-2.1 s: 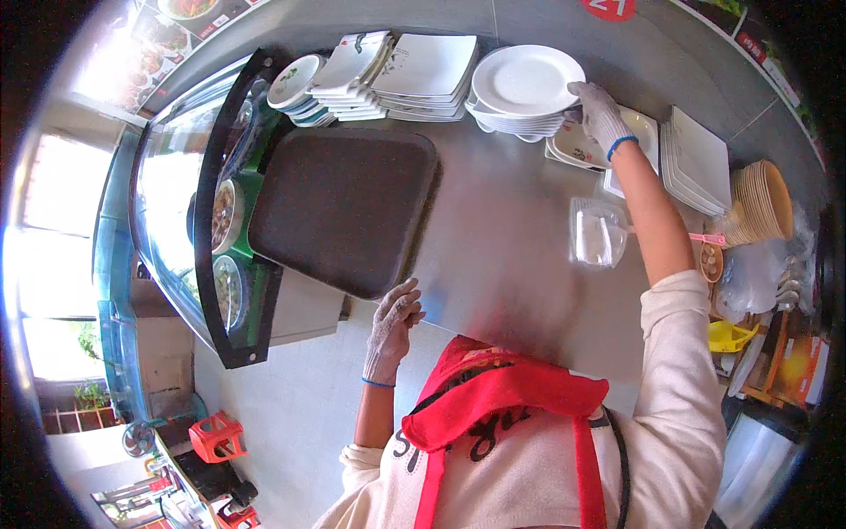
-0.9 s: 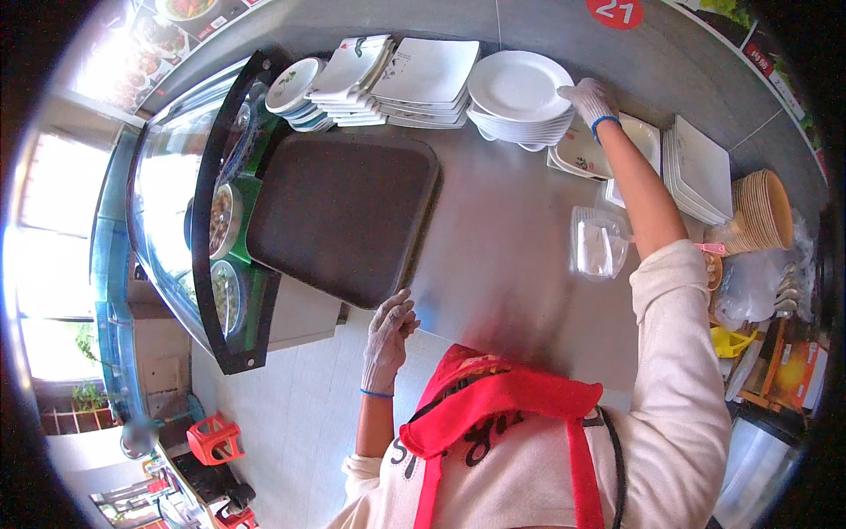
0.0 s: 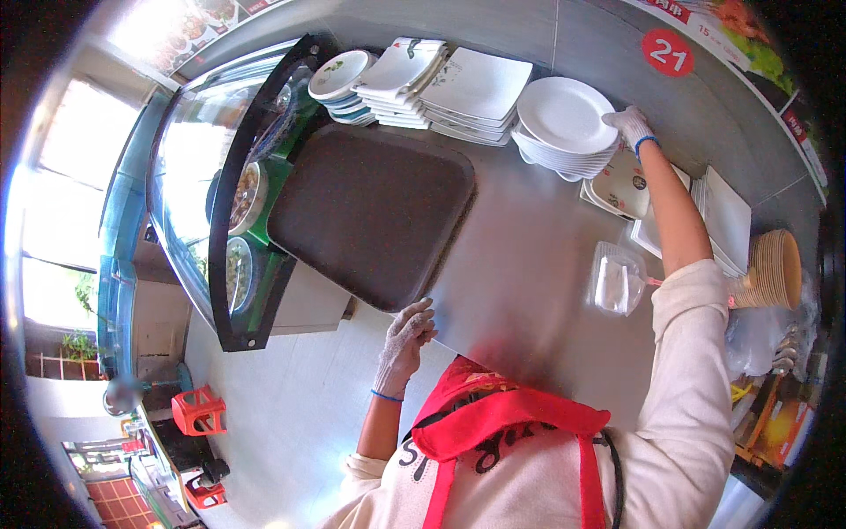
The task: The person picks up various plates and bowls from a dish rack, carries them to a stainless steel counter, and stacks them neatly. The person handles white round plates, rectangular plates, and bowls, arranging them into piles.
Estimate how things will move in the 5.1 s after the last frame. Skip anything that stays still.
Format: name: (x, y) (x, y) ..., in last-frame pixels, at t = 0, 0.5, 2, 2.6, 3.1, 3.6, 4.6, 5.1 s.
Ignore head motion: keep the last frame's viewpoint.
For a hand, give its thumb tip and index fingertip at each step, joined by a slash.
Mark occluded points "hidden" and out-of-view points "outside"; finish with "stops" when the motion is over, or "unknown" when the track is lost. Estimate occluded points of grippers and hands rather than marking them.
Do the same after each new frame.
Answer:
left hand: (420, 315)/(426, 302) (419, 317)/(424, 305) (477, 340)/(488, 326) (463, 441)/(478, 432) outside outside outside unknown
right hand: (602, 121)/(619, 119) (613, 108)/(617, 110) (598, 429)/(589, 430) (500, 520)/(497, 516) outside outside outside outside

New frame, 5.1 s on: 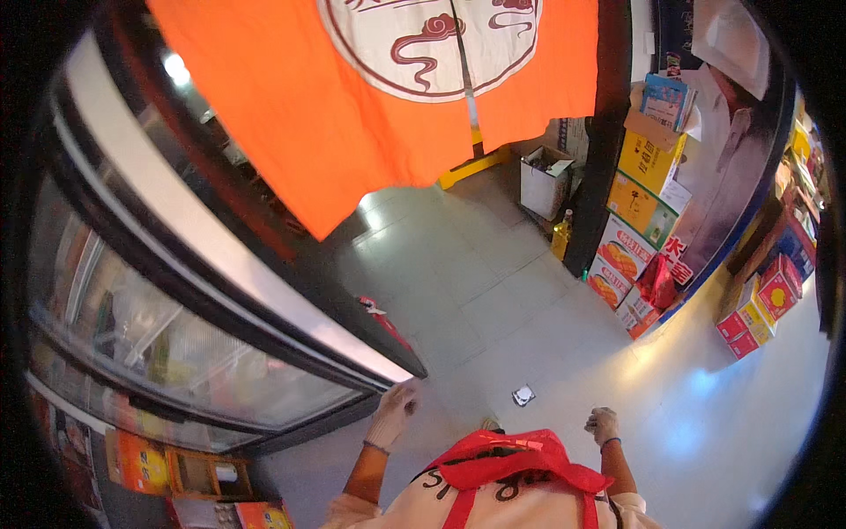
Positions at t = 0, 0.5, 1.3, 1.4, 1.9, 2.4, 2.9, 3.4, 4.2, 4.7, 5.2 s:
left hand: (410, 389)/(416, 392) (468, 227)/(473, 231) (390, 182)/(392, 187) (380, 161)/(383, 165) (339, 142)/(341, 146) (314, 158)/(315, 159) (315, 118)/(317, 121) (295, 127)/(297, 128) (292, 106)/(294, 108) (284, 111)/(285, 112) (278, 104)/(279, 106)
right hand: (594, 411)/(596, 412) (583, 236)/(577, 241) (444, 145)/(444, 151) (436, 141)/(437, 147) (395, 127)/(396, 131) (398, 149)/(399, 150) (389, 144)/(392, 146) (355, 121)/(356, 124) (350, 118)/(352, 119) (320, 107)/(322, 109) (325, 111)/(328, 110)

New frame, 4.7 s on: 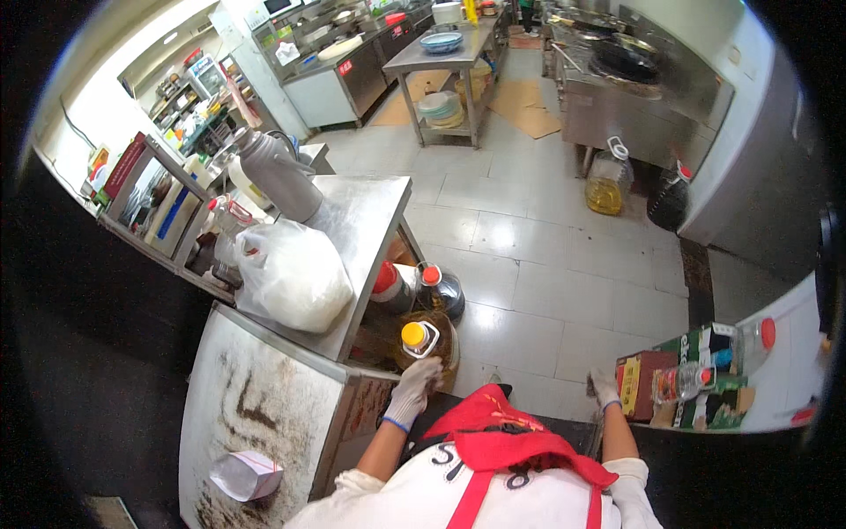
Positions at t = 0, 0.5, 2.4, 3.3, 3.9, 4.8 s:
left hand: (436, 360)/(440, 361) (483, 186)/(486, 189) (281, 130)/(282, 133) (243, 132)/(244, 134) (223, 128)/(225, 130) (201, 149)/(202, 151)
right hand: (592, 376)/(592, 379) (601, 345)/(607, 350) (349, 112)/(353, 113) (295, 114)/(297, 115) (299, 121)/(302, 121) (239, 131)/(242, 132)

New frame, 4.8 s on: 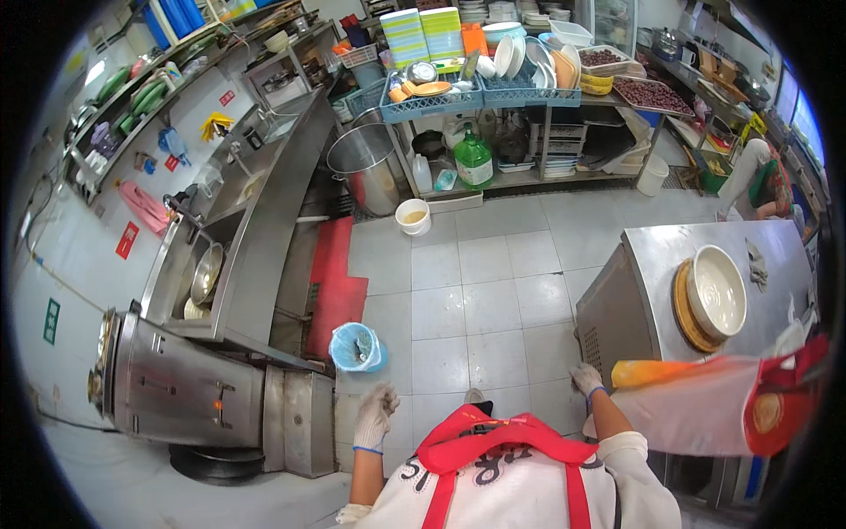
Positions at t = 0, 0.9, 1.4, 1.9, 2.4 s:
left hand: (385, 385)/(386, 386) (388, 183)/(388, 187) (388, 117)/(389, 121) (400, 81)/(398, 84) (406, 76)/(402, 75)
right hand: (571, 369)/(574, 371) (535, 188)/(536, 192) (488, 123)/(491, 127) (453, 82)/(453, 82) (452, 78)/(453, 78)

